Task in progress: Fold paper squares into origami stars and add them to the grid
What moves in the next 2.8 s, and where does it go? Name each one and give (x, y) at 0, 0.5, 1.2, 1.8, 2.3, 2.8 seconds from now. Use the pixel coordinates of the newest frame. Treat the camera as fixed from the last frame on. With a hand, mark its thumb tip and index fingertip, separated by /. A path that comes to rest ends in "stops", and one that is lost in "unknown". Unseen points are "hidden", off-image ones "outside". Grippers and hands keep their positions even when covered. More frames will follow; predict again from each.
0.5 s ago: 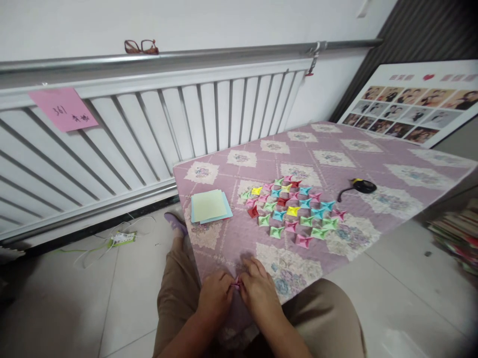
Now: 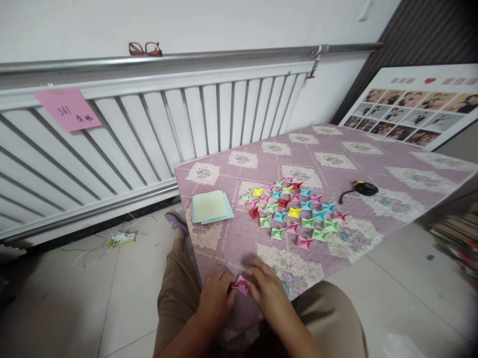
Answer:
pink origami star: (241, 285) (246, 276) (293, 251) stops
left hand: (232, 287)/(235, 286) (234, 280)/(238, 283) (282, 252)/(282, 254) (272, 269)/(277, 267) unknown
right hand: (253, 281)/(246, 274) (274, 272)/(272, 273) (306, 268)/(303, 271) (302, 269)/(298, 271) (280, 271)/(277, 274) (279, 271)/(275, 272)

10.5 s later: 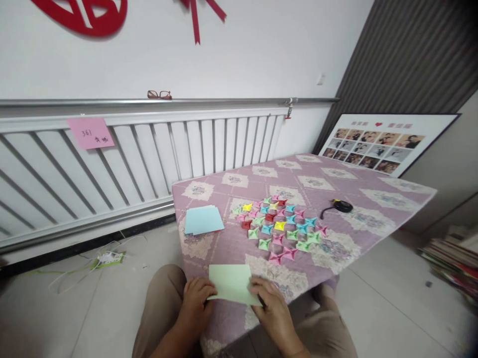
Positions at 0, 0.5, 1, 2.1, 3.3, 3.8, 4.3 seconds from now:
left hand: (209, 298)/(218, 297) (211, 287)/(210, 294) (213, 280)/(210, 289) (213, 280)/(210, 289) (232, 293)/(236, 288) (230, 297)/(229, 291) (208, 297)/(218, 293)
right hand: (257, 300)/(249, 294) (250, 286)/(251, 293) (250, 279)/(251, 266) (250, 278)/(250, 267) (254, 279)/(252, 268) unknown

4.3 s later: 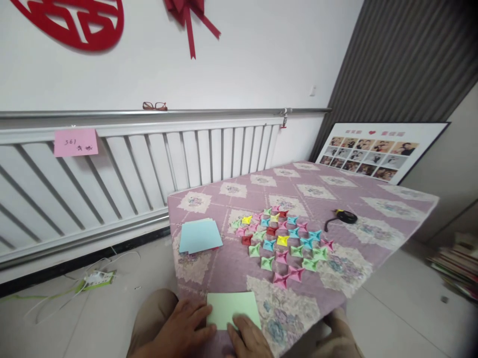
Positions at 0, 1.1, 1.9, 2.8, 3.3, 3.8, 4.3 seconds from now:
light green paper square: (232, 309) (230, 311) (228, 310) (229, 307) (228, 311) (238, 326) (238, 355)
left hand: (204, 333)/(215, 328) (190, 334)/(208, 329) (195, 336)/(207, 329) (207, 329)/(218, 323) (207, 332)/(211, 336) outside (223, 327)/(236, 331)
right hand: (230, 353)/(228, 326) outside/(237, 332) (225, 333)/(222, 327) (224, 336)/(223, 330) (225, 333)/(224, 330) (242, 352)/(232, 347) outside/(243, 354)

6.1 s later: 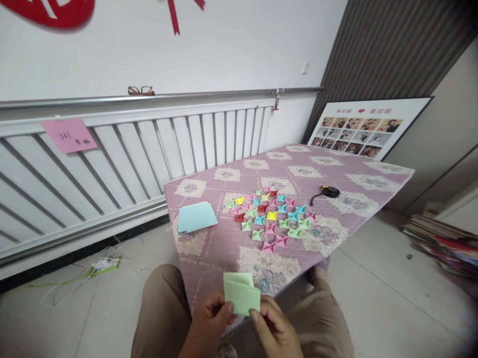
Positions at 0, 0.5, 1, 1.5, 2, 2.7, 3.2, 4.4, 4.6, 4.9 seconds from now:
light green paper square: (241, 295) (244, 304) (242, 310) (244, 316) (245, 319) (246, 320) (246, 321) (247, 323) (246, 331) (243, 339)
left hand: (234, 302)/(234, 313) (237, 309)/(239, 313) (233, 305)/(234, 315) (233, 308)/(236, 318) (237, 311)/(237, 319) (236, 311)/(234, 324) (235, 312)/(232, 325) (239, 312)/(231, 294) (242, 316)/(240, 302) (243, 312)/(238, 323)
right hand: (252, 310)/(250, 320) (256, 302)/(257, 320) (257, 303)/(257, 320) (258, 303)/(257, 320) (260, 303)/(263, 321) (259, 304)/(263, 322) (259, 304)/(264, 321) (260, 302)/(260, 317) (254, 306)/(256, 322) (249, 310)/(250, 321)

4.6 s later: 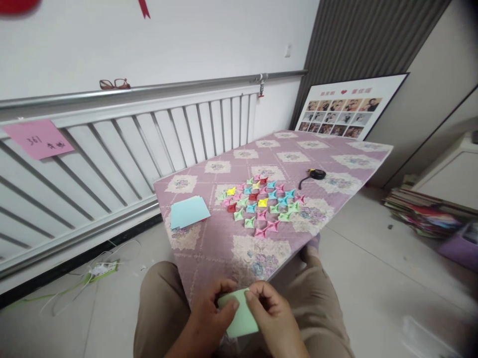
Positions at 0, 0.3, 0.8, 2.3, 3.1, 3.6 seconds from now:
light green paper square: (240, 313) (238, 321) (231, 305) (232, 303) stops
left hand: (236, 300)/(235, 287) (237, 296)/(233, 306) (224, 287)/(223, 296) (222, 289)/(223, 297) (221, 289)/(222, 299) (220, 285)/(220, 295)
right hand: (246, 289)/(250, 303) (242, 294)/(244, 303) (242, 307)/(243, 306) (246, 295)/(240, 300) (248, 292)/(245, 306) (244, 290)/(247, 307)

